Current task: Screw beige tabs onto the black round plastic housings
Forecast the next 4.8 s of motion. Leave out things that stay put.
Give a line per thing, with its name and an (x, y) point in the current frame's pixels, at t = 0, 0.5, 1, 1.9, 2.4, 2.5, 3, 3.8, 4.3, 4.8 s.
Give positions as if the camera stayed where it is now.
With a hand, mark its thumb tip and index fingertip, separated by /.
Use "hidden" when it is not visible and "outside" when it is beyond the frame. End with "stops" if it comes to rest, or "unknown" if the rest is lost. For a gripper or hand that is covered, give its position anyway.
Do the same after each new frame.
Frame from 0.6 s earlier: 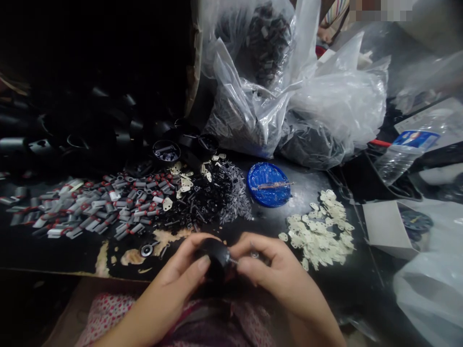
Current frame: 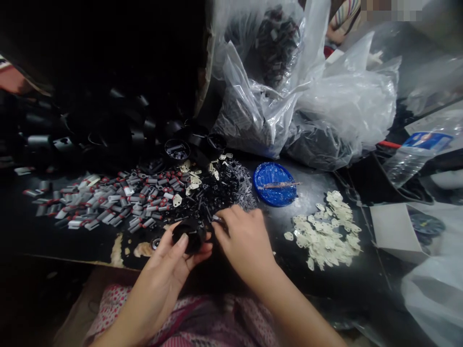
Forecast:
black round plastic housing: (188, 237) (186, 232) (192, 250) (196, 259) (193, 247) (190, 246) (187, 242) (195, 243) (194, 237) (210, 237)
small metal screwdriver: (218, 221) (229, 237) (231, 239) (236, 252) (219, 265) (224, 253) (215, 249) (240, 224) (237, 241) (234, 252)
left hand: (188, 230)/(195, 225) (186, 228)/(188, 220) (186, 239)/(192, 230) (194, 247)/(201, 241) (189, 240)/(196, 232) (188, 236)/(193, 230) (183, 235)/(188, 231) (193, 239)/(194, 229) (194, 230)/(200, 224) (207, 248)/(207, 231)
right hand: (215, 220)/(216, 222) (214, 233)/(210, 234) (209, 243)/(204, 240) (204, 265)/(212, 259) (214, 252)/(203, 247) (213, 252)/(206, 242) (212, 259)/(201, 247) (237, 222)/(238, 228) (224, 237)/(219, 239) (222, 240)/(218, 246)

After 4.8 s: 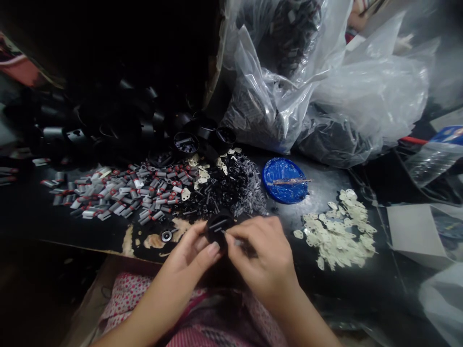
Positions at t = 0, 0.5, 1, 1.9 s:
black round plastic housing: (220, 231) (212, 237) (155, 217) (189, 224)
small metal screwdriver: (245, 247) (224, 248) (187, 197) (207, 241)
left hand: (217, 242)/(217, 225) (211, 244)/(213, 230) (144, 223)/(155, 208) (183, 225)/(185, 214)
right hand: (232, 234)/(228, 240) (222, 240)/(217, 250) (181, 193)/(188, 191) (203, 234)/(197, 235)

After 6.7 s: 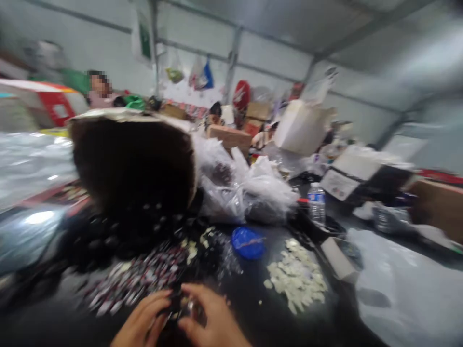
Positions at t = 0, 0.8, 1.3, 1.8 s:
black round plastic housing: (174, 304) (73, 301) (157, 253) (157, 252)
small metal screwdriver: (192, 307) (152, 317) (170, 276) (197, 277)
left hand: (172, 308)/(175, 298) (76, 305)/(71, 297) (158, 253)/(158, 247) (158, 258)/(155, 247)
right hand: (185, 327)/(182, 289) (133, 338)/(129, 321) (158, 285)/(154, 276) (187, 286)/(182, 276)

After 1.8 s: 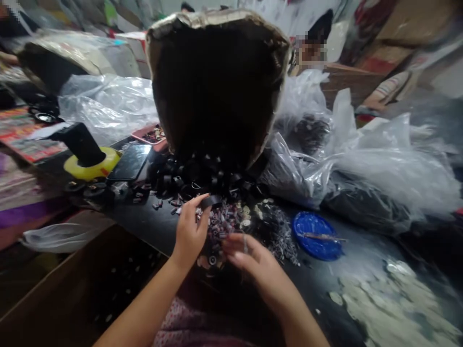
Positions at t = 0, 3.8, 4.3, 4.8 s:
black round plastic housing: (210, 202) (211, 277) (211, 271) (182, 243)
left hand: (210, 209)/(208, 197) (207, 266)/(209, 261) (211, 262)/(211, 257) (184, 241)/(190, 233)

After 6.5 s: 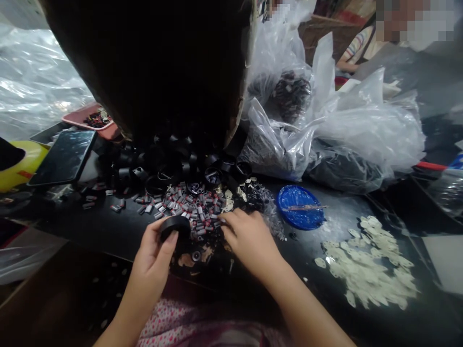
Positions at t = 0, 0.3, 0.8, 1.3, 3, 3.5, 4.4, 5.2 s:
black round plastic housing: (174, 229) (211, 197) (215, 192) (215, 192) hidden hidden hidden hidden
small grey and red piece: hidden (214, 221) (220, 224) (204, 239) (110, 319) (123, 271) (98, 322) (128, 275)
left hand: (178, 235)/(173, 220) (209, 203)/(213, 184) (215, 223)/(216, 221) (206, 240)/(202, 241) (94, 331)/(108, 323) (31, 297)/(32, 316) unknown
right hand: (225, 224)/(219, 222) (222, 223)/(222, 223) (221, 228)/(218, 226) (211, 247)/(205, 243) (81, 338)/(124, 323) (118, 281)/(136, 269) outside/(106, 313) (112, 289)/(126, 275)

